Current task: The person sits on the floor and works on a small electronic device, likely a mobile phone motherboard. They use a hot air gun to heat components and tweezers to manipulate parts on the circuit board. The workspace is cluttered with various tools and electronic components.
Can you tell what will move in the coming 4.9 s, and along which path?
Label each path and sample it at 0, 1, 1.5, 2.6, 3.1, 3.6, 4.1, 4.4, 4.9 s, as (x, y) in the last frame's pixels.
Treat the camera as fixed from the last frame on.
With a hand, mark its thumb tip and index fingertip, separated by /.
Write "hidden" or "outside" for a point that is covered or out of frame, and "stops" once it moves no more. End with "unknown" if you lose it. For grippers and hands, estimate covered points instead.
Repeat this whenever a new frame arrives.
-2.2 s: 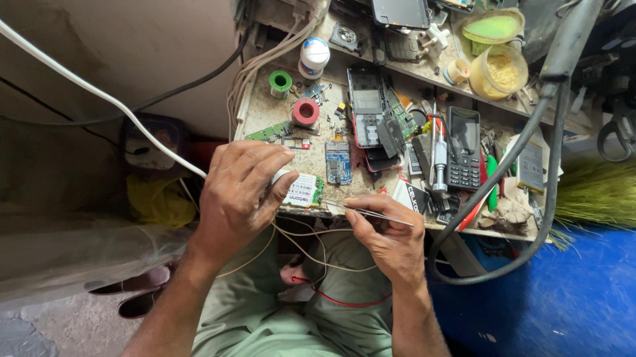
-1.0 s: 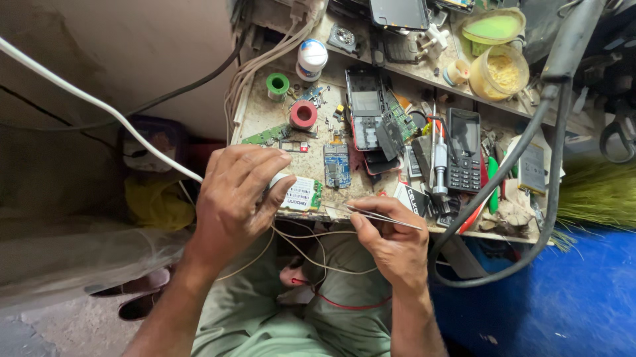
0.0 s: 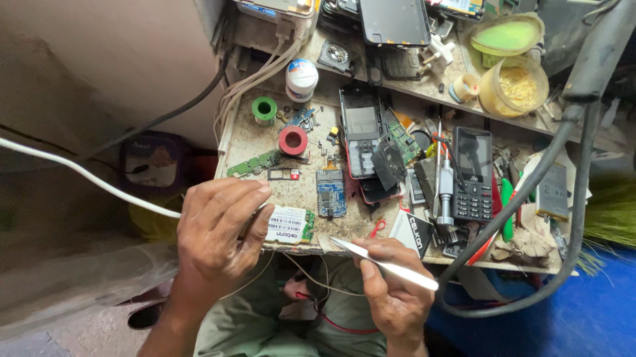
metal tweezers: (385, 264) (384, 264) (384, 262) (371, 266) (365, 266) (361, 268) (358, 267) (358, 268) (381, 269)
right hand: (366, 265)/(372, 248) (363, 263)/(383, 253) (356, 258)/(383, 250) (345, 256)/(357, 250) (340, 258)/(353, 247) (334, 257)/(347, 251) (331, 256)/(343, 248) (330, 255)/(342, 247) (352, 256)/(363, 246)

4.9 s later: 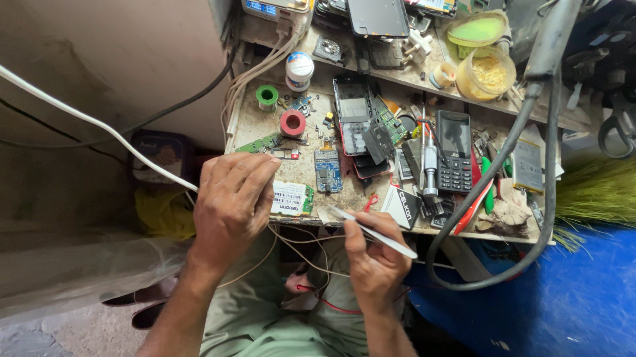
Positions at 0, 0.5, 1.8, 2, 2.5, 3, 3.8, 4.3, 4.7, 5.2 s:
metal tweezers: (373, 233) (380, 232) (374, 241) (372, 240) (369, 242) (342, 241) (396, 248) (356, 235) (353, 230) (353, 230)
right hand: (347, 223)/(357, 213) (356, 219)/(364, 213) (350, 224)/(361, 222) (350, 222)/(360, 220) (346, 222)/(357, 224) (350, 258)/(334, 231) (363, 232)/(379, 225) (337, 234)/(345, 219) (331, 232)/(340, 215) (331, 232)/(338, 215)

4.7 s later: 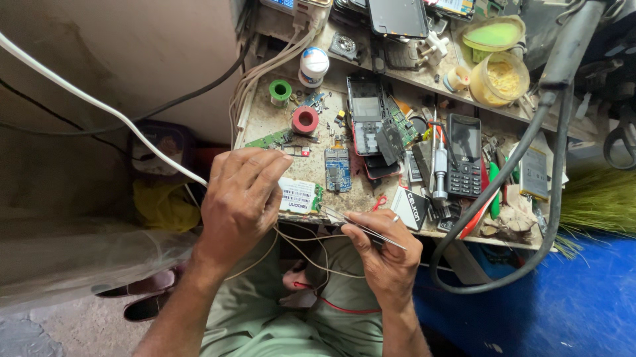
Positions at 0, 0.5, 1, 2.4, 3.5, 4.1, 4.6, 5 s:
metal tweezers: (366, 229) (366, 229) (374, 228) (435, 199) (428, 203) (440, 205) (370, 226) (373, 222)
right hand: (343, 231)/(353, 213) (344, 230)/(351, 214) (360, 227)/(364, 215) (457, 204)/(447, 208) (455, 209)/(443, 207) (461, 209)/(450, 210) (358, 228)/(362, 215) (361, 227)/(363, 214)

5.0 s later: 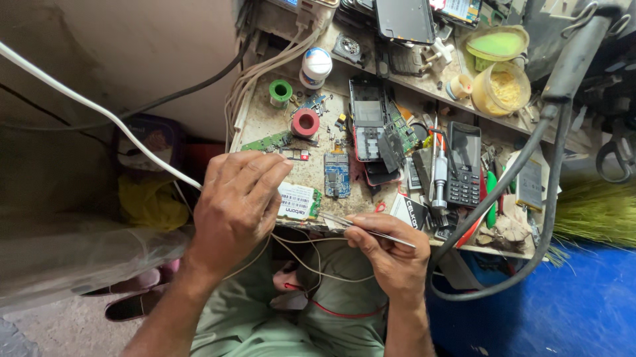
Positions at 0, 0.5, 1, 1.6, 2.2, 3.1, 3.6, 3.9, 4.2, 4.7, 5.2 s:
metal tweezers: (368, 230) (367, 229) (367, 228) (434, 202) (446, 209) (451, 211) (373, 223) stops
right hand: (355, 234)/(357, 221) (354, 232)/(355, 217) (354, 232)/(355, 217) (456, 203)/(443, 206) (463, 206)/(450, 209) (467, 212)/(454, 214) (365, 225)/(367, 213) (358, 227)/(360, 215) stops

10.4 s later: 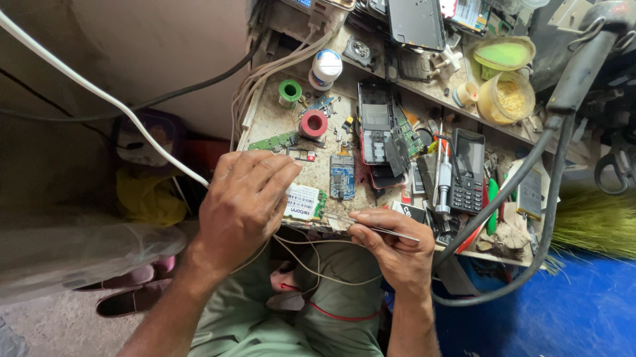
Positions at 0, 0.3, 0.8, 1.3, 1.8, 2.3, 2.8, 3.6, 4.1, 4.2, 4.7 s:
metal tweezers: (372, 226) (372, 226) (373, 226) (373, 225) (372, 225) (372, 225) (372, 226) (391, 222) (387, 245) stops
right hand: (357, 230)/(360, 217) (358, 229)/(361, 218) (360, 229)/(361, 216) (359, 227)/(361, 214) (361, 227)/(362, 214) (361, 228)/(362, 216) (360, 229)/(361, 215) (393, 221)/(385, 212) (399, 232)/(377, 242) stops

